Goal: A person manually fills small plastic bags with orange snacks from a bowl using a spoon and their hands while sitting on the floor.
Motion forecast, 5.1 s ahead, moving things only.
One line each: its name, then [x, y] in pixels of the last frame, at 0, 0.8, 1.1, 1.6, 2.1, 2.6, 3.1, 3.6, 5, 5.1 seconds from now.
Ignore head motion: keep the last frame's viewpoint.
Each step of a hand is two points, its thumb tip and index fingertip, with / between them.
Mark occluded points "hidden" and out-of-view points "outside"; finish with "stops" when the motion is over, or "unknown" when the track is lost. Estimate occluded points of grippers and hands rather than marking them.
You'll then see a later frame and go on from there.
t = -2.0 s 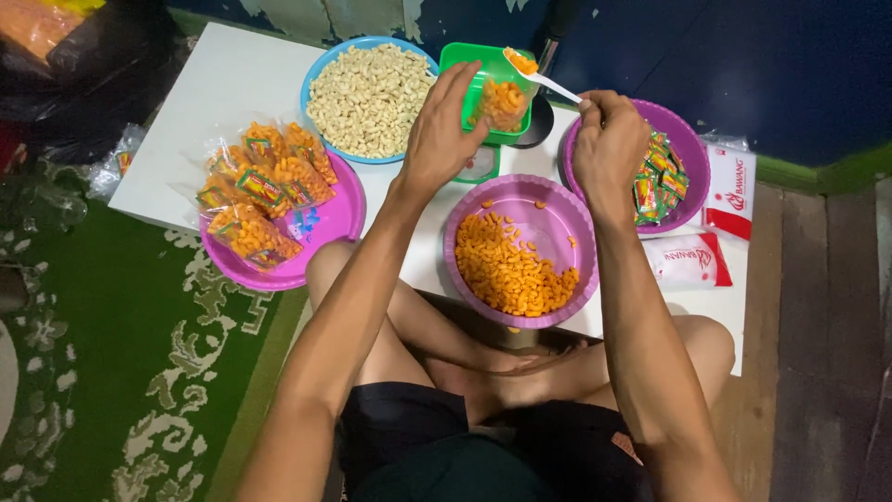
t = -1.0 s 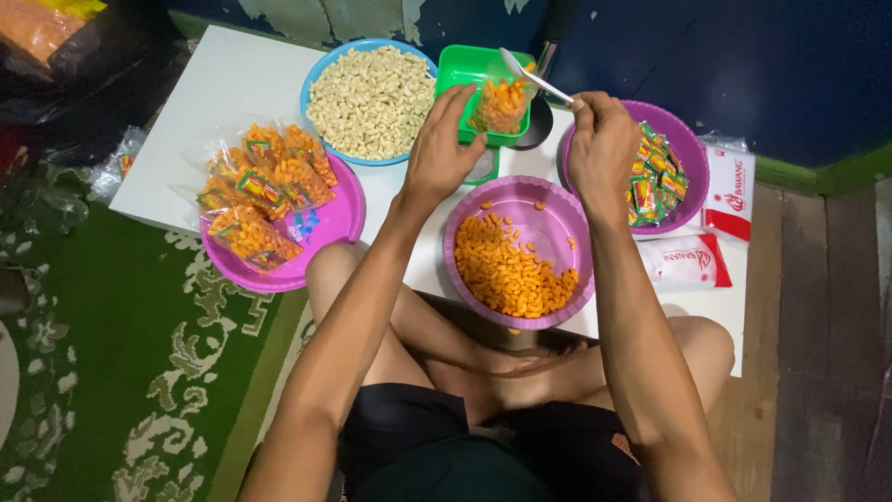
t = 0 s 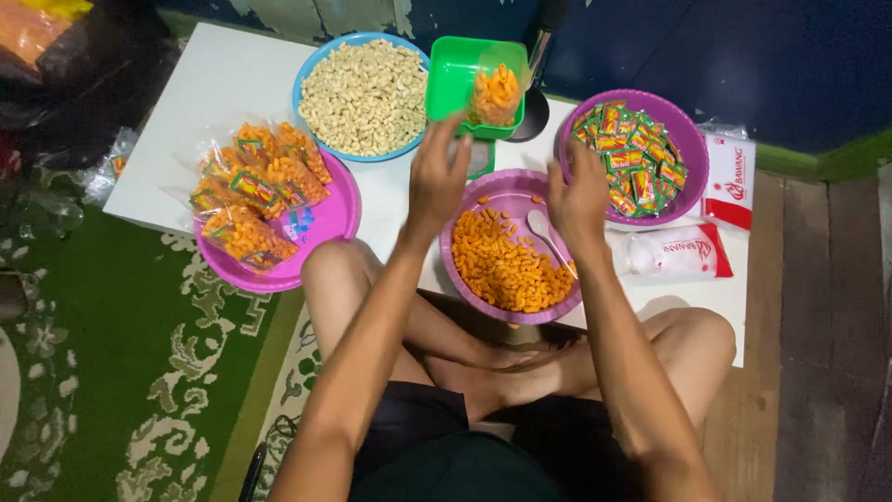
clear plastic bag of orange snacks: [496, 91] [488, 101] [493, 97] [513, 198] [530, 260] [532, 259] [529, 253] [532, 253] [530, 243] [525, 241]
left hand: [471, 138]/[467, 113] [459, 78]/[463, 78] [467, 72]/[465, 69] [503, 158]/[490, 160] [513, 250]/[521, 247] [521, 245]/[533, 236] [515, 251]/[532, 231] [515, 245]/[529, 229] [522, 251]/[526, 225] [517, 249]/[523, 222]
right hand: [551, 163]/[563, 144] [518, 99]/[519, 96] [524, 90]/[523, 87] [542, 191]/[536, 181] [547, 256]/[548, 246] [537, 252]/[548, 254] [550, 252]/[540, 241] [550, 257]/[541, 244] [644, 187]/[665, 181] [645, 177]/[665, 179]

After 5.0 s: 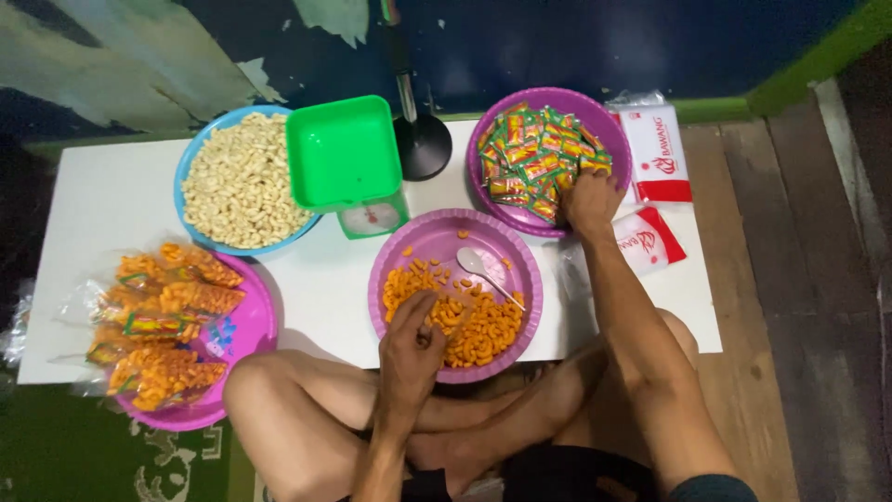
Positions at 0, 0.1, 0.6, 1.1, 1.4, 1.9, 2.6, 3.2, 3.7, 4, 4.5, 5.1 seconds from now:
clear plastic bag of orange snacks: [446, 315] [441, 314] [430, 333] [427, 347] [430, 331] [443, 327] [448, 335] [450, 330] [454, 331] [471, 338] [468, 356] [471, 374]
small green and yellow sachet: hidden hidden [450, 330] [442, 349] [445, 346] [454, 339] [454, 346] [457, 336] [472, 335] [499, 332] [489, 351] [501, 363]
left hand: [439, 328]/[437, 297] [433, 327]/[432, 294] [422, 349]/[427, 309] [419, 346]/[435, 305] [430, 331]/[444, 285] [436, 327]/[451, 281] [420, 323]/[443, 290] [430, 328]/[454, 296] [434, 333]/[457, 304] [447, 382]/[419, 271] [481, 363]/[469, 303] [498, 384]/[474, 314]
right hand: [569, 186]/[588, 173] [565, 177]/[587, 172] [477, 325]/[451, 314] [460, 342]/[443, 318] [456, 340]/[439, 325] [453, 354]/[437, 306] [480, 340]/[461, 326] [481, 330]/[469, 325] [480, 341]/[470, 332] [524, 342]/[510, 315] [526, 358]/[502, 330] [536, 354]/[506, 320]

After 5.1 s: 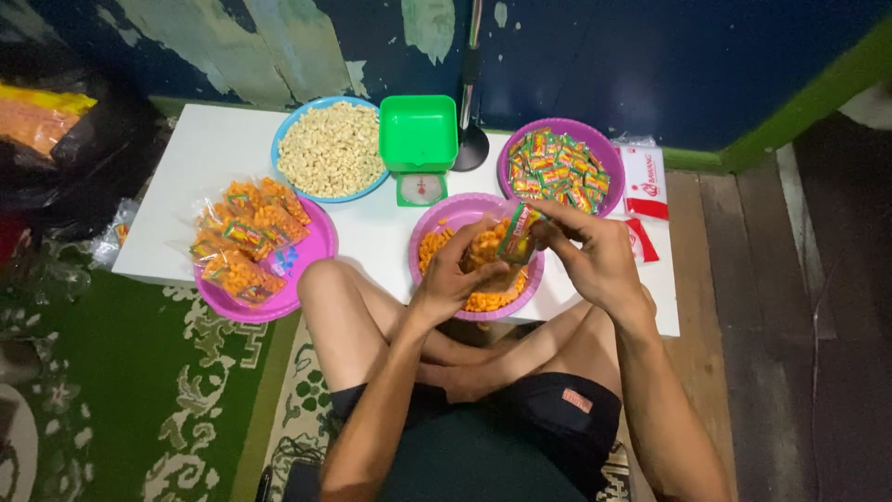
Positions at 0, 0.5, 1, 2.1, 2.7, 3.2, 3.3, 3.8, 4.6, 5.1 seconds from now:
small green and yellow sachet: [519, 234] [511, 226] [510, 224] [518, 234] [512, 238] [519, 236] [516, 239] [507, 242] [506, 246] [505, 251]
left hand: [512, 264]/[501, 220] [512, 258]/[493, 230] [519, 266]/[498, 233] [507, 259]/[503, 237] [499, 259]/[492, 234] [507, 283]/[494, 237] [503, 275]/[492, 235] [499, 279]/[486, 233] [503, 282]/[486, 238] [493, 264]/[489, 239]
right hand: [543, 232]/[527, 200] [525, 242]/[519, 193] [532, 229]/[515, 197] [540, 237]/[531, 227] [529, 238]/[533, 227] [531, 248]/[537, 247] [529, 249]/[533, 253] [514, 261]/[512, 215] [519, 253]/[514, 221] [527, 244]/[519, 234]

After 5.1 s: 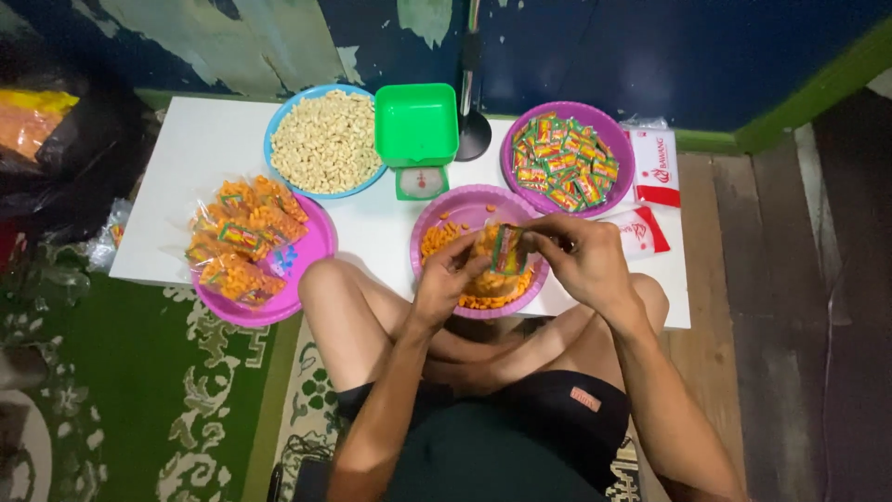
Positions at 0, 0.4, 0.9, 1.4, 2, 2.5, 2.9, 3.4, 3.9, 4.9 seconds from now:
small green and yellow sachet: [507, 250] [510, 251] [510, 256] [502, 259] [514, 253] [516, 263] [516, 259] [510, 266] [502, 267] [500, 275]
left hand: [495, 262]/[490, 234] [491, 260]/[491, 238] [501, 265]/[497, 235] [524, 289]/[500, 234] [497, 280]/[491, 237] [498, 278]/[498, 245] [490, 269]/[490, 243] [510, 285]/[499, 243] [513, 292]/[500, 246] [508, 294]/[495, 247]
right hand: [530, 242]/[521, 232] [535, 244]/[530, 237] [532, 247]/[530, 247] [524, 246]/[524, 250] [540, 243]/[537, 246] [546, 255]/[541, 256] [543, 254]/[546, 255] [532, 256]/[536, 256] [525, 270]/[528, 255] [532, 274]/[534, 271]

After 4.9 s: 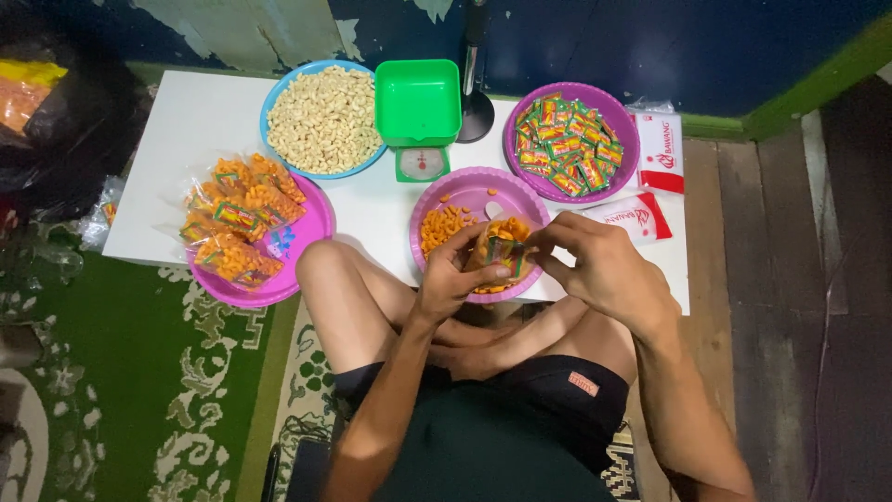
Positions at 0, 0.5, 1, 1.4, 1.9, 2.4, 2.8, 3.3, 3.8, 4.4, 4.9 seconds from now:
clear plastic bag of orange snacks: [499, 252] [496, 250] [499, 259] [501, 256] [496, 253] [498, 246] [511, 242] [506, 216] [505, 222] [499, 224] [496, 219]
small green and yellow sachet: [505, 258] [505, 248] [507, 261] [506, 261] [503, 260] [500, 247] [511, 242] [504, 219] [506, 223] [502, 225] [499, 218]
left hand: [512, 277]/[499, 230] [505, 269]/[493, 224] [502, 273]/[496, 237] [504, 261]/[497, 232] [498, 259]/[491, 225] [494, 243]/[486, 211] [496, 237]/[501, 195] [488, 202]/[490, 197] [488, 211]/[492, 203] [484, 209]/[489, 202] [482, 207]/[487, 198]
right hand: [537, 258]/[539, 254] [524, 252]/[526, 254] [533, 265]/[537, 267] [534, 265]/[534, 265] [528, 255]/[524, 249] [534, 244]/[529, 231] [527, 240]/[527, 231] [536, 225]/[535, 216] [527, 219]/[530, 212] [524, 220]/[527, 215] [532, 214]/[529, 208]

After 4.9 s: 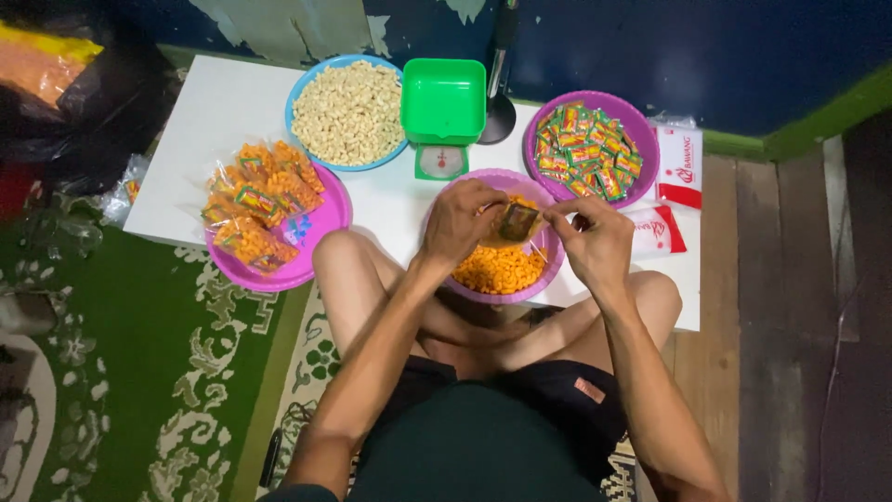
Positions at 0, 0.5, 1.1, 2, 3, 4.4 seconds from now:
clear plastic bag of orange snacks: [516, 223] [511, 222] [509, 226] [505, 234] [523, 239] [522, 246]
small green and yellow sachet: [519, 222] [517, 221] [514, 225] [503, 234] [538, 231] [539, 244]
left hand: [503, 210]/[509, 201] [503, 205]/[513, 198] [512, 205]/[518, 198] [508, 201]/[509, 196] [482, 232]/[478, 208] [505, 240]/[490, 207]
right hand: [552, 221]/[550, 214] [551, 219]/[550, 212] [533, 207]/[530, 200] [523, 238]/[530, 232] [571, 231]/[572, 226] [558, 248]/[570, 250]

